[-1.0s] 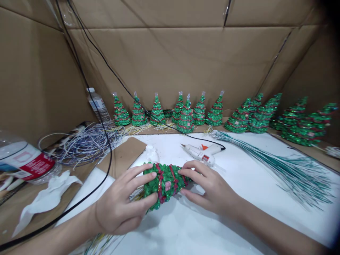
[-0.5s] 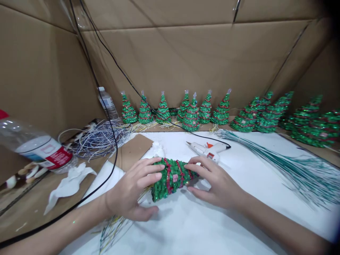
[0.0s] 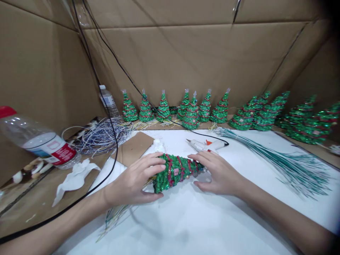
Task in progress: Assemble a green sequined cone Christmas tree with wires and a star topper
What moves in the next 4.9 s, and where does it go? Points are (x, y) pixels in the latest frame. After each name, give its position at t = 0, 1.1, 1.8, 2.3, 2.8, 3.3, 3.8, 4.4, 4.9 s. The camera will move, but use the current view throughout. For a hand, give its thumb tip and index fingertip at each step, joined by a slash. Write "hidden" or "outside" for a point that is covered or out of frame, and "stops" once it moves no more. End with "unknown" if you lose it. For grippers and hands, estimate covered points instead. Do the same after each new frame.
green sequined cone tree with star and trailing wires: (174, 171) (165, 163) (134, 113) (139, 99) (146, 111) (146, 116) (149, 113) (150, 115) (152, 115)
left hand: (160, 193)/(167, 169) (148, 181)/(145, 145) (117, 135)/(138, 130) (132, 121)/(134, 123) (139, 123)/(139, 124) (139, 129)/(138, 129) (145, 129)/(143, 128) (145, 129)/(143, 127) (141, 131)/(143, 131)
right hand: (198, 181)/(189, 159) (203, 153)/(201, 157) (144, 58)/(151, 70) (139, 66)/(146, 71) unknown

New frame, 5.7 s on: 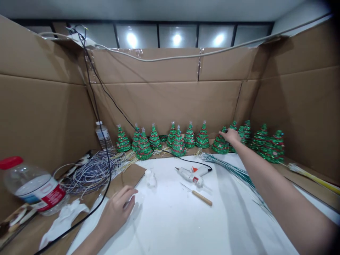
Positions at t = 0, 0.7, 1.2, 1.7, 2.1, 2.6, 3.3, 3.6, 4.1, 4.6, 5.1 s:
green sequined cone tree with open tip: (221, 142) (215, 132) (177, 180) (161, 210) (163, 209) (163, 211) (165, 211) stops
left hand: (132, 197)/(137, 195) (133, 199)/(137, 198) (132, 202)/(137, 202) (131, 201)/(137, 200) (131, 202)/(137, 200) (125, 162)/(129, 159) (115, 157)/(115, 154) unknown
right hand: (222, 135)/(225, 133) (213, 121)/(221, 124) (178, 158)/(194, 160) (157, 193)/(169, 192) (158, 194)/(170, 192) (159, 198)/(171, 194) (161, 198)/(174, 194) (162, 199)/(173, 194) stops

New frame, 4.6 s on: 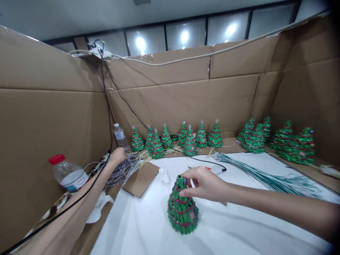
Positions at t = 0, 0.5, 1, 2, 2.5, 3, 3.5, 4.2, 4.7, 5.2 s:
clear star topper with wire: hidden (115, 144) (106, 99) (192, 141) (192, 140) (192, 144) (199, 135) (235, 113) (260, 113) (227, 123)
left hand: (128, 155)/(125, 152) (118, 143)/(115, 142) (105, 109)/(105, 110) (180, 144)/(183, 146) (182, 148)/(184, 144) (179, 152)/(185, 151) (180, 146)/(183, 147) (174, 146)/(176, 149) (174, 147)/(175, 149) (182, 150)/(182, 155)
right hand: (180, 194)/(189, 191) (181, 194)/(190, 192) (180, 194)/(177, 177) (193, 137)/(189, 133) (193, 141)/(189, 138) (192, 144)/(188, 141) (199, 135)/(196, 133) (237, 112)/(234, 110) (269, 108)/(268, 109) (212, 123)/(209, 118)

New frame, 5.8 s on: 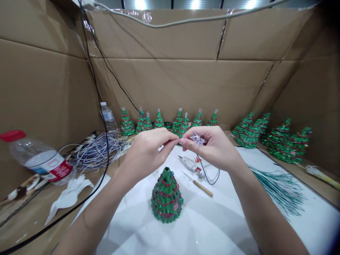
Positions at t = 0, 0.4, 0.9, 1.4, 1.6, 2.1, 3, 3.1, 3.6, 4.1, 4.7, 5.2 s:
clear star topper with wire: (198, 140) (206, 137) (207, 138) (204, 143) (205, 139) (204, 141) (209, 143) (209, 142) (210, 147) (204, 156) (193, 167) (211, 186)
left hand: (177, 142)/(180, 143) (173, 138)/(177, 135) (175, 138)/(175, 141) (177, 139)/(179, 138) (176, 139)/(180, 139) (173, 137)/(174, 138) (178, 139)/(178, 139) (179, 141)/(179, 140) (179, 143)/(178, 144) (171, 194)/(163, 158) (173, 204)/(162, 176) (176, 217)/(166, 186)
right hand: (178, 145)/(184, 148) (182, 140)/(189, 145) (182, 139)/(185, 141) (180, 140)/(183, 143) (180, 138)/(185, 142) (180, 140)/(182, 139) (184, 136)/(186, 140) (185, 136)/(187, 140) (188, 140)/(188, 145) (184, 155)/(186, 159) (183, 171)/(181, 173) (199, 190)/(195, 193)

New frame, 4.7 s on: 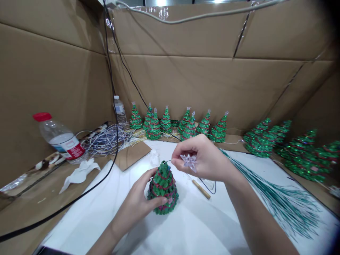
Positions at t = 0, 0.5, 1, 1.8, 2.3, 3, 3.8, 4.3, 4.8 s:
green sequined cone tree with open tip: (163, 189) (163, 193) (164, 195) stops
clear star topper with wire: (189, 162) (203, 182) (211, 225) (209, 238) (211, 239) (211, 239) (214, 229) (209, 226) (210, 238)
left hand: (167, 196)/(160, 169) (168, 208)/(162, 178) (166, 212)/(162, 183) stops
right hand: (178, 165)/(176, 167) (191, 184)/(186, 186) (206, 207)/(202, 217) (193, 199)/(202, 222) (194, 205)/(201, 228) (204, 216)/(202, 233) (196, 214)/(199, 223) (197, 205)/(198, 216) (198, 211)/(201, 233)

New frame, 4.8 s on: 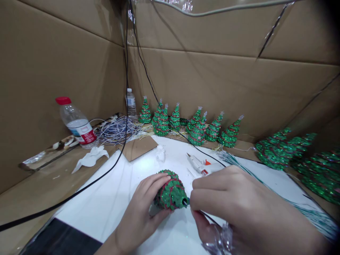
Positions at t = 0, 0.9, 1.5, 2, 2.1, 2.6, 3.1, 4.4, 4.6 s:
clear star topper with wire: (222, 242) (218, 247) (207, 210) (199, 186) (198, 192) (190, 176) (192, 185) (194, 172) (187, 177)
left hand: (170, 206)/(171, 180) (169, 205)/(171, 181) (170, 205)/(171, 179) (172, 201)/(172, 174) stops
right hand: (209, 212)/(212, 235) (206, 204)/(212, 228) (205, 199)/(198, 200) (184, 185)/(183, 177) (191, 192)/(184, 181) (194, 172)/(177, 166) (202, 182)/(181, 177) (197, 181)/(189, 186) (197, 185)/(183, 178)

